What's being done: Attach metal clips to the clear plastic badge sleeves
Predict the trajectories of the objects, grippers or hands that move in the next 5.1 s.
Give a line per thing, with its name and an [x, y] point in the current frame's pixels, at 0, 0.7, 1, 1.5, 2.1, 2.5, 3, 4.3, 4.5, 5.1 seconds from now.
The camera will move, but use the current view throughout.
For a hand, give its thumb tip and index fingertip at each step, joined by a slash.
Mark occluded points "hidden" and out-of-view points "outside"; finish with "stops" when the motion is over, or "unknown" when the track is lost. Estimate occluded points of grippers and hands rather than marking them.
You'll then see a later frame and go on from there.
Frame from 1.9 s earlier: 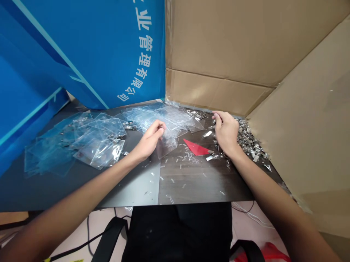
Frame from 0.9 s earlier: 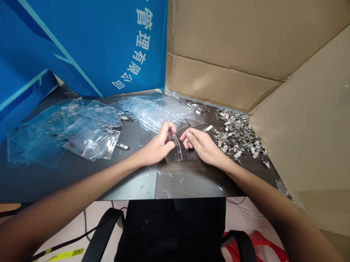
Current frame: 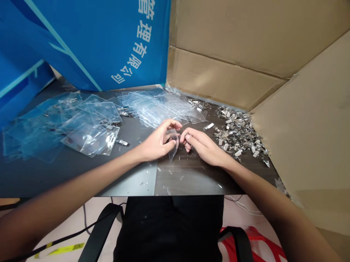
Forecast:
clear plastic badge sleeve: [173, 145] [172, 141] [171, 140] [171, 136] [174, 139] [174, 138] [173, 137] [172, 133] [163, 115] [88, 104]
metal badge clip: [184, 138] [180, 136] [178, 139] [181, 137] [186, 139] [185, 139] [184, 138] [186, 138] [177, 127] hidden
left hand: [179, 145]/[181, 129] [183, 134]/[185, 122] [183, 134]/[184, 125] [179, 130]/[177, 123] [180, 131]/[176, 129] [176, 129]/[170, 125] [178, 131]/[167, 123] [180, 134]/[170, 118] [161, 118]/[157, 94] [119, 96]/[107, 95]
right hand: [184, 135]/[181, 144] [179, 139]/[183, 153] [179, 142]/[178, 153] [181, 138]/[175, 138] [176, 145]/[180, 139] [177, 146]/[178, 137] [179, 146]/[178, 135] [180, 141]/[178, 136] [181, 136]/[179, 124] [185, 134]/[182, 131]

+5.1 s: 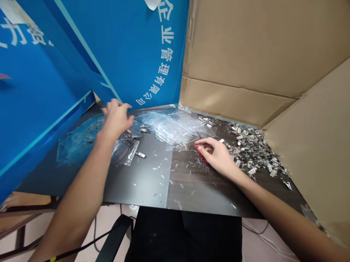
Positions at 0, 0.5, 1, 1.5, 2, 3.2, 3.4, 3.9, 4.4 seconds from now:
clear plastic badge sleeve: hidden hidden hidden hidden [175, 135] [194, 141] [189, 144] [186, 144] [193, 145]
metal badge clip: hidden hidden hidden hidden [207, 155] [210, 145] [206, 152] stops
left hand: [142, 115]/[132, 114] [136, 134]/[133, 134] [141, 128]/[138, 126] [164, 135]/[173, 132] [165, 134]/[169, 138] [187, 151]/[195, 142] [195, 151]/[188, 148] [191, 145]/[187, 134] [184, 143]/[188, 148]
right hand: [197, 148]/[194, 146] [195, 148]/[194, 144] [199, 141]/[196, 148] [194, 160]/[195, 155] [207, 158]/[203, 158] [198, 142]/[199, 148] [193, 150]/[193, 155] [198, 149]/[196, 151] [199, 143]/[203, 156]

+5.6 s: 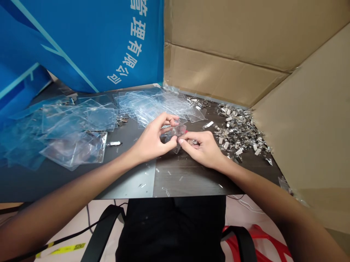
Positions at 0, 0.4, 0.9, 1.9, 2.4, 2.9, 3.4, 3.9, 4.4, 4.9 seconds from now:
clear plastic badge sleeve: [174, 136] [171, 136] [173, 136] [170, 135] [170, 137] [169, 136] [170, 137] [162, 119] [79, 97] [85, 112]
metal badge clip: [192, 141] [186, 137] [180, 137] [184, 138] [184, 138] [184, 137] [183, 136] [175, 126] hidden hidden
left hand: [179, 141]/[173, 129] [175, 134]/[166, 119] [177, 133]/[168, 120] [175, 137]/[167, 112] [172, 135]/[169, 116] [176, 134]/[168, 116] [174, 135]/[171, 117] [157, 120]/[167, 106] [96, 90]/[69, 83] [98, 103]/[82, 94]
right hand: [180, 141]/[179, 149] [186, 136]/[180, 141] [178, 138]/[179, 148] [177, 143]/[182, 145] [181, 139]/[177, 142] [180, 138]/[175, 137] [181, 138]/[177, 140] [184, 133]/[180, 116] [207, 119]/[208, 115] [207, 119]/[209, 120]

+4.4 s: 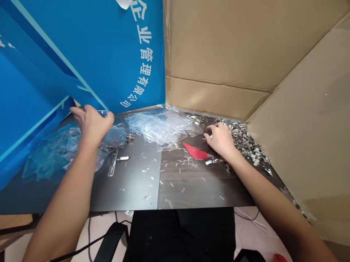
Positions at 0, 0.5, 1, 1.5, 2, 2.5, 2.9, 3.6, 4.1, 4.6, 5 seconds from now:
clear plastic badge sleeve: [100, 121] [102, 132] hidden hidden hidden hidden hidden hidden hidden hidden hidden
clear plastic badge sleeve: hidden hidden hidden hidden hidden [144, 130] [145, 128] [145, 124] [152, 120] [177, 146] [175, 146]
metal badge clip: hidden hidden hidden hidden hidden hidden [208, 135] [201, 135] [198, 136] [195, 144] [193, 145]
left hand: [113, 114]/[93, 111] [113, 124]/[101, 118] [137, 120]/[135, 121] [143, 121]/[145, 118] [129, 137]/[126, 135] [146, 132]/[146, 131] [146, 133]/[144, 127] [142, 120]/[135, 115] [145, 115]/[141, 115] [175, 137]/[170, 134] [171, 136]/[170, 139]
right hand: [206, 134]/[207, 130] [206, 134]/[208, 133] [205, 134]/[207, 134] [205, 134]/[208, 135] [220, 138]/[211, 136] [221, 137]/[212, 133] [210, 136]/[205, 136] [201, 133]/[194, 134] [196, 136]/[193, 135] [182, 140]/[184, 146] [177, 149]/[179, 150]

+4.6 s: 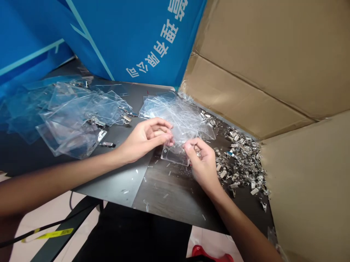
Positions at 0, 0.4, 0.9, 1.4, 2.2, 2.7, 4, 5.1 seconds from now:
clear plastic badge sleeve: [176, 149] [173, 148] [167, 164] [172, 160] [171, 154] [169, 153] [170, 157] [171, 151]
metal badge clip: [198, 154] [195, 154] [185, 163] [189, 167] [182, 161] [178, 156] [181, 161] [180, 155]
left hand: [176, 139]/[172, 132] [172, 136]/[170, 138] [175, 156]/[173, 152] [172, 163]/[176, 147] [175, 153]/[171, 137] [176, 153]/[171, 136] [181, 162]/[177, 146] [182, 160]/[175, 143]
right hand: [184, 144]/[184, 151] [174, 152]/[176, 153] [171, 161]/[172, 168] [177, 163]/[181, 175] unknown

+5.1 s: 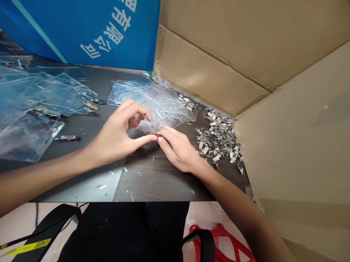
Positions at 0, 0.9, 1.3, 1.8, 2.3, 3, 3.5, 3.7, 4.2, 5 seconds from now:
clear plastic badge sleeve: [149, 133] [149, 130] [149, 129] [141, 117] hidden hidden hidden hidden hidden hidden
metal badge clip: [159, 136] [162, 137] [163, 137] [159, 129] hidden hidden hidden hidden hidden hidden
clear plastic badge sleeve: hidden hidden hidden hidden hidden [150, 119] [146, 116] [147, 117] [152, 120] [157, 122]
metal badge clip: hidden hidden hidden hidden hidden [210, 119] [206, 120] [207, 114] [191, 116] [169, 135]
left hand: [161, 139]/[151, 124] [158, 139]/[152, 123] [157, 133]/[151, 122] [149, 115]/[133, 107] unknown
right hand: [157, 138]/[156, 145] [158, 138]/[157, 145] [159, 138]/[158, 144] [170, 127]/[166, 120] [211, 127]/[207, 120] [210, 125]/[207, 120] [206, 123]/[203, 121] [206, 117]/[203, 111] [189, 108]/[187, 118] [166, 121]/[156, 133]

